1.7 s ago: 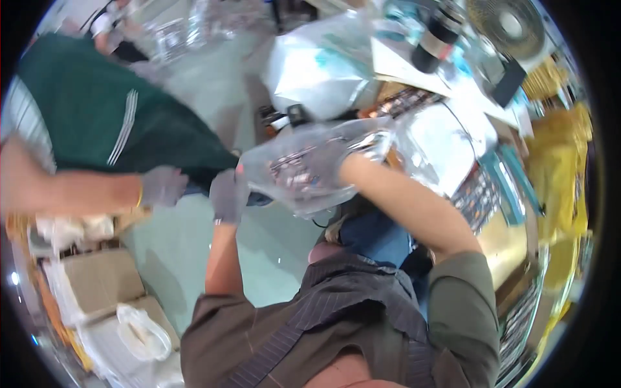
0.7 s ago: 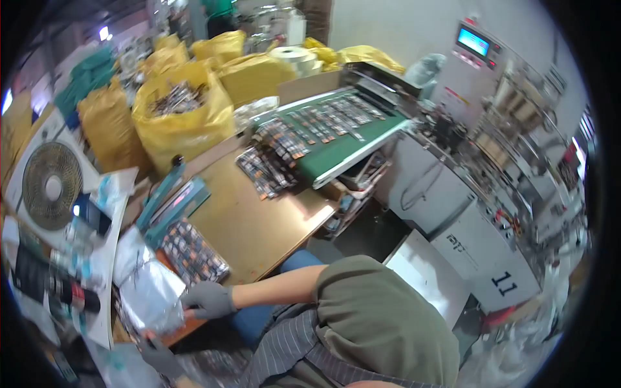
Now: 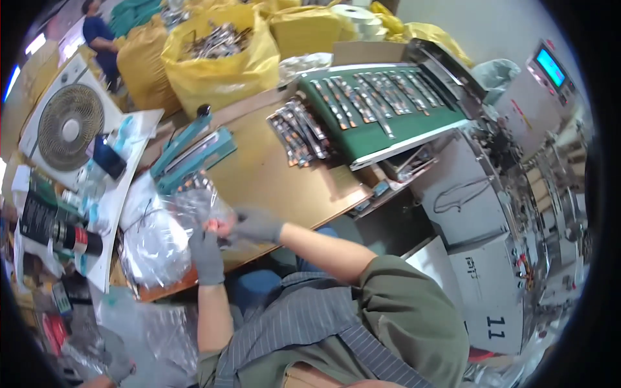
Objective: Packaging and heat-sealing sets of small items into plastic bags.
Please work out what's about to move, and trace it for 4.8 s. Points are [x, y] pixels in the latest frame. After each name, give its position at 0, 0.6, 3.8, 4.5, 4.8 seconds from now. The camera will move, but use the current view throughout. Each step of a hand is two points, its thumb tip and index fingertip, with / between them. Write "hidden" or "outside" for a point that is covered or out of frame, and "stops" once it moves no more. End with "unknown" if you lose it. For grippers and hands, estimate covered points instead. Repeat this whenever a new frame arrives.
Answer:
bundle of wrapped chopsticks: [299, 134] [294, 138] [276, 256] [290, 263] [258, 226]
small clear plastic bag: [202, 209] [207, 193] hidden [277, 249] [257, 220]
left hand: [208, 224]/[215, 228] [242, 187]/[235, 178] [210, 215]/[227, 207] [294, 275]/[288, 283] [236, 195]/[232, 190]
right hand: [226, 224]/[235, 223] [284, 144]/[302, 111] [239, 230]/[220, 217] [301, 260]/[300, 253] [273, 188]/[273, 184]

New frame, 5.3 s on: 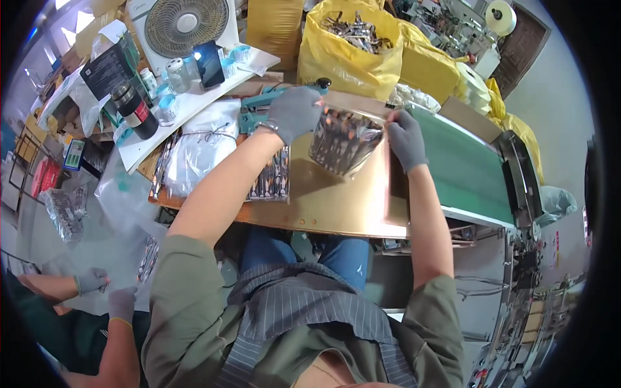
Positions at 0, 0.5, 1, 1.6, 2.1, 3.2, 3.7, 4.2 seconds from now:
large clear plastic sack of packs: [146, 260] [146, 260] [146, 260] [146, 260] [146, 260] [122, 252] [113, 264] [113, 264]
sealed pack of wrapped chopsticks: [272, 178] [272, 178] [272, 178] [272, 178] [261, 220] [124, 251] hidden hidden
bundle of wrapped chopsticks: [343, 144] [320, 144] [292, 154] [287, 153] [263, 196] [127, 248] hidden hidden
small clear plastic bag: [345, 138] [320, 140] [291, 149] [286, 150] [263, 192] [127, 247] hidden hidden
teal heat sealer: [262, 110] [262, 110] [278, 99] [283, 115] [287, 109] stops
small clear plastic bag: hidden hidden hidden hidden hidden hidden [213, 175] [288, 199]
left hand: [316, 112]/[312, 117] [321, 99]/[319, 88] [290, 130]/[289, 131] [257, 154]/[242, 152] [254, 180]/[245, 167] [151, 268]/[147, 261] [228, 162]/[226, 165] [265, 181]/[281, 183]
right hand: [388, 123]/[385, 123] [346, 120]/[349, 128] [303, 64]/[316, 63] [322, 95]/[329, 98] [276, 193]/[271, 179] [155, 253]/[139, 221] [338, 227]/[339, 226] [305, 185]/[312, 191]

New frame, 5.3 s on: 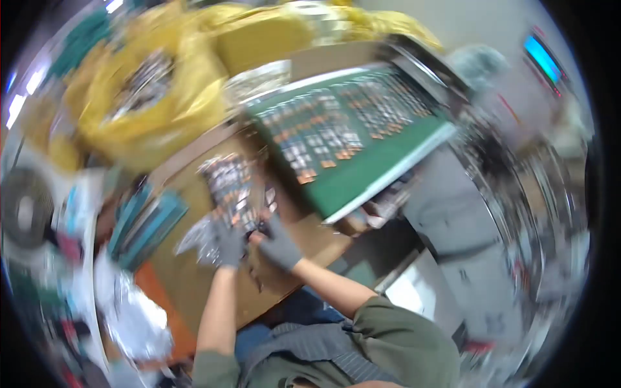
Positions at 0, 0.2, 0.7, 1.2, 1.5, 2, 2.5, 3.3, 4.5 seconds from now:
small clear plastic bag: [201, 241] [185, 243] [167, 255] [171, 256] [173, 254] [187, 246] [189, 237] [187, 236] [156, 319]
bundle of wrapped chopsticks: [233, 192] [229, 198] [236, 201] [236, 201] [236, 201] [235, 196] [232, 202] [219, 222] [244, 351]
left hand: [240, 220]/[221, 210] [223, 230]/[208, 218] [201, 244]/[189, 236] [204, 245]/[193, 239] [205, 239]/[195, 234] [222, 235]/[210, 225] [205, 203]/[204, 203] [203, 206]/[207, 209] [159, 321]/[168, 306]
right hand: [257, 236]/[259, 215] [256, 300]/[256, 293] [287, 275]/[290, 250] [290, 276]/[294, 248] [294, 273]/[294, 246] [372, 113]/[390, 113] [223, 176]/[236, 156] [208, 206]/[219, 202] [197, 318]/[181, 312]

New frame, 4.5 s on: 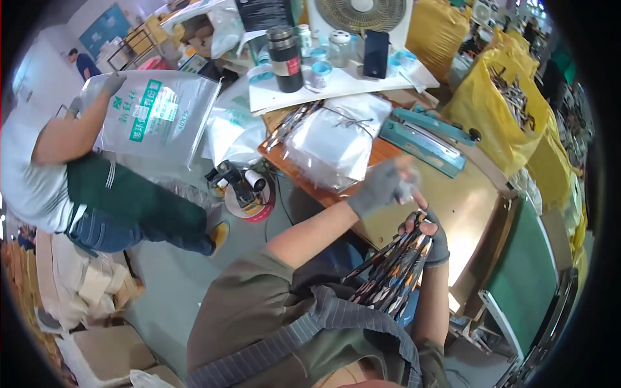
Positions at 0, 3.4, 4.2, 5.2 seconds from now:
small clear plastic bag: [405, 181] [379, 178] [391, 177] [391, 177]
bundle of wrapped chopsticks: [396, 270] [378, 179] [391, 179] [391, 179]
few patterned chopstick wrappers: hidden hidden [443, 278] [440, 225]
left hand: [415, 188]/[419, 191] [379, 155]/[373, 143] [461, 252]/[448, 270] [420, 241]/[413, 261]
right hand: [423, 222]/[409, 203] [418, 205]/[430, 203] [456, 311]/[460, 304] [462, 218]/[453, 231]

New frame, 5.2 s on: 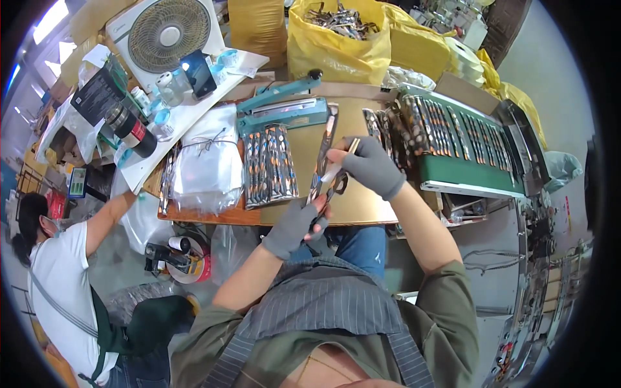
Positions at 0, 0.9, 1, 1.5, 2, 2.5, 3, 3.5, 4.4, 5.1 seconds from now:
few patterned chopstick wrappers: [324, 170] [344, 165] [338, 162] [344, 169] [332, 174] [314, 170] outside hidden hidden hidden
bare wooden chopsticks: [351, 148] [385, 100] [373, 99] [388, 128] [486, 164] hidden hidden hidden hidden hidden
bundle of wrapped chopsticks: [388, 134] [388, 134] [388, 134] [388, 134] [388, 134] [388, 134] [388, 134] [388, 134] [388, 134] [372, 114]
left hand: [318, 195]/[326, 213] [330, 196]/[338, 205] [328, 197]/[334, 209] [323, 193]/[332, 215] [320, 180]/[328, 188] [317, 180]/[317, 176] outside [197, 161]/[198, 163] [222, 207]/[227, 206] [353, 127]/[349, 139]
right hand: [337, 149]/[341, 165] [377, 102]/[371, 120] [360, 107]/[359, 125] [369, 122]/[358, 129] [486, 171]/[490, 171] [513, 288]/[522, 293] [494, 274]/[505, 281] [386, 233]/[392, 218] [349, 174]/[354, 155] [378, 117]/[396, 130]

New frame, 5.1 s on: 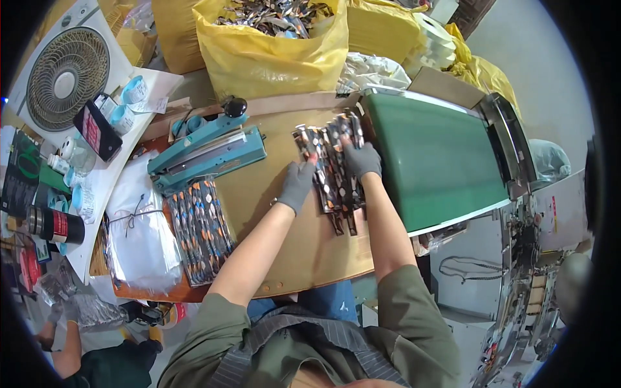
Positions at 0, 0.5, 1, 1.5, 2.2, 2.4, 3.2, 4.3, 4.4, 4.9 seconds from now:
bundle of wrapped chopsticks: [333, 170] [299, 190] [272, 320] [272, 309] [280, 303] [291, 293] [286, 283] [310, 244] [314, 237] [248, 261]
small clear plastic bag: hidden hidden hidden [138, 230] [178, 263] [231, 256] [277, 268] [314, 237] [317, 229] [250, 253]
left hand: [308, 156]/[306, 168] [297, 234]/[283, 176] [261, 302]/[270, 280] [128, 224]/[136, 231] [213, 265]/[215, 266] [208, 250]/[221, 253] [281, 295]/[271, 296] [262, 208]/[263, 196] [266, 207]/[268, 194] [247, 247]/[230, 191]
right hand: [342, 139]/[364, 148] [305, 225]/[301, 175] [246, 287]/[232, 274] [244, 268]/[231, 253] [248, 264]/[233, 240] [270, 248]/[260, 238] [309, 264]/[313, 262] [384, 191]/[381, 196] [391, 192]/[386, 193] [286, 185]/[300, 192]

